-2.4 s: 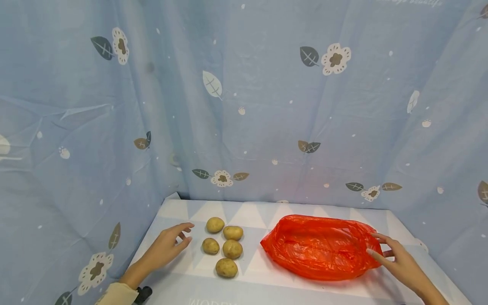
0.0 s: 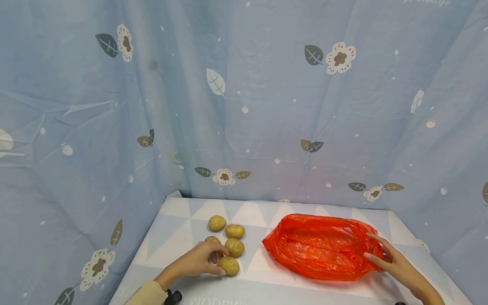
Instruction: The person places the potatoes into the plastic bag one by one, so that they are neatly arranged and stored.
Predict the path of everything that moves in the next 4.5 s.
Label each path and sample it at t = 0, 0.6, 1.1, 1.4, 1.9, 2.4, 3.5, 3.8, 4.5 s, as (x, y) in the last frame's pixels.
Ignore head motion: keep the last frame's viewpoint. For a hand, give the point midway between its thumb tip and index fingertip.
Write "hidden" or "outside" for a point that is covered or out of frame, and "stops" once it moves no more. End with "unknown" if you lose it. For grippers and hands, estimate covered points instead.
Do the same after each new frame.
yellow potato: (229, 266) (229, 267) (231, 267) (234, 260) (238, 253) (241, 249) (266, 236) (275, 233) (296, 229)
left hand: (225, 265) (228, 268) (231, 269) (234, 263) (239, 257) (240, 252) (266, 239) (275, 235) (296, 232)

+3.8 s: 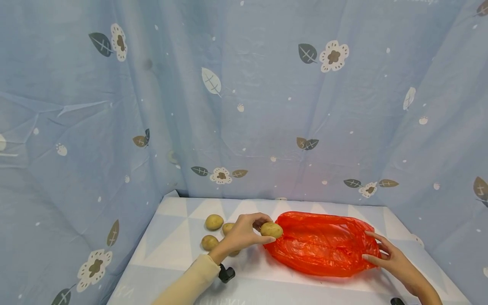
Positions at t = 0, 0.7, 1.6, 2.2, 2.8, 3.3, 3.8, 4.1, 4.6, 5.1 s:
yellow potato: (271, 230) (292, 226) (299, 228) (297, 230) stops
left hand: (272, 233) (292, 229) (301, 230) (298, 232) (298, 231) (296, 232) (297, 227) (296, 224) (280, 224) (257, 224)

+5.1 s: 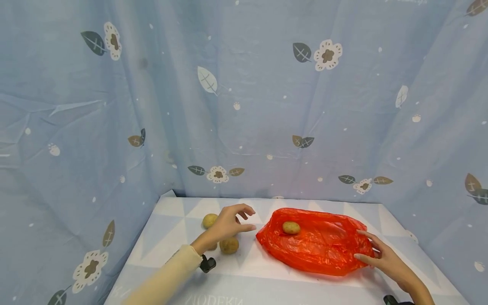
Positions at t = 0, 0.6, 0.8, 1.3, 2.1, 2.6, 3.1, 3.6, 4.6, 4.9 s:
yellow potato: (229, 245) (229, 245) (229, 245) (229, 245) (229, 245) (229, 245) (231, 240) (237, 234) (260, 226) (267, 225)
left hand: (253, 222) (230, 233) (227, 234) (226, 241) (229, 247) (230, 249) (231, 243) (237, 239) (261, 230) (268, 229)

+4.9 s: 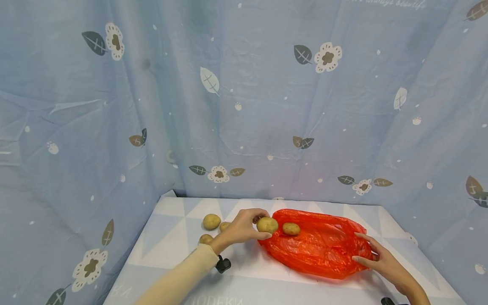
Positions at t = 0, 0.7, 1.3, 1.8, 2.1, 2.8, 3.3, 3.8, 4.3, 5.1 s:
yellow potato: (267, 225) (285, 227) (304, 224) (312, 224) (312, 225) (313, 229) stops
left hand: (268, 229) (287, 229) (306, 228) (314, 227) (315, 228) (315, 231) (314, 233) (314, 234) (314, 231) (300, 228)

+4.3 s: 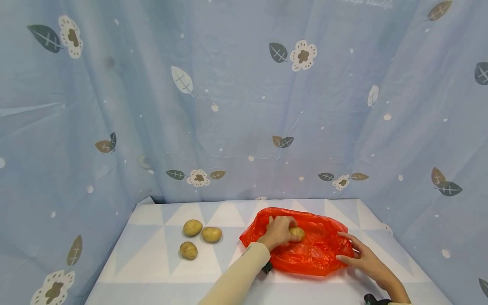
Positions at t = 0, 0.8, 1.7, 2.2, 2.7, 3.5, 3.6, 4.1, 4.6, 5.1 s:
yellow potato: (188, 250) (188, 250) (188, 250) (188, 250) (188, 250) (189, 250) (189, 250) (189, 250) (199, 238) (213, 229)
left hand: (297, 233) (283, 232) (231, 225) (205, 230) (195, 241) (189, 252) (189, 252) (189, 252) (198, 241) (214, 233)

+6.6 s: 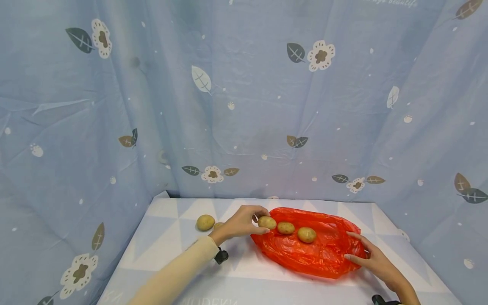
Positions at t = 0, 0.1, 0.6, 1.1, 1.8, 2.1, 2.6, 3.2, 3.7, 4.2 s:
yellow potato: (267, 223) (270, 224) (285, 229) (290, 233) (290, 236) (292, 239) stops
left hand: (267, 226) (270, 226) (285, 232) (291, 237) (292, 240) (293, 243) (290, 245) (285, 233) (261, 224) (236, 222)

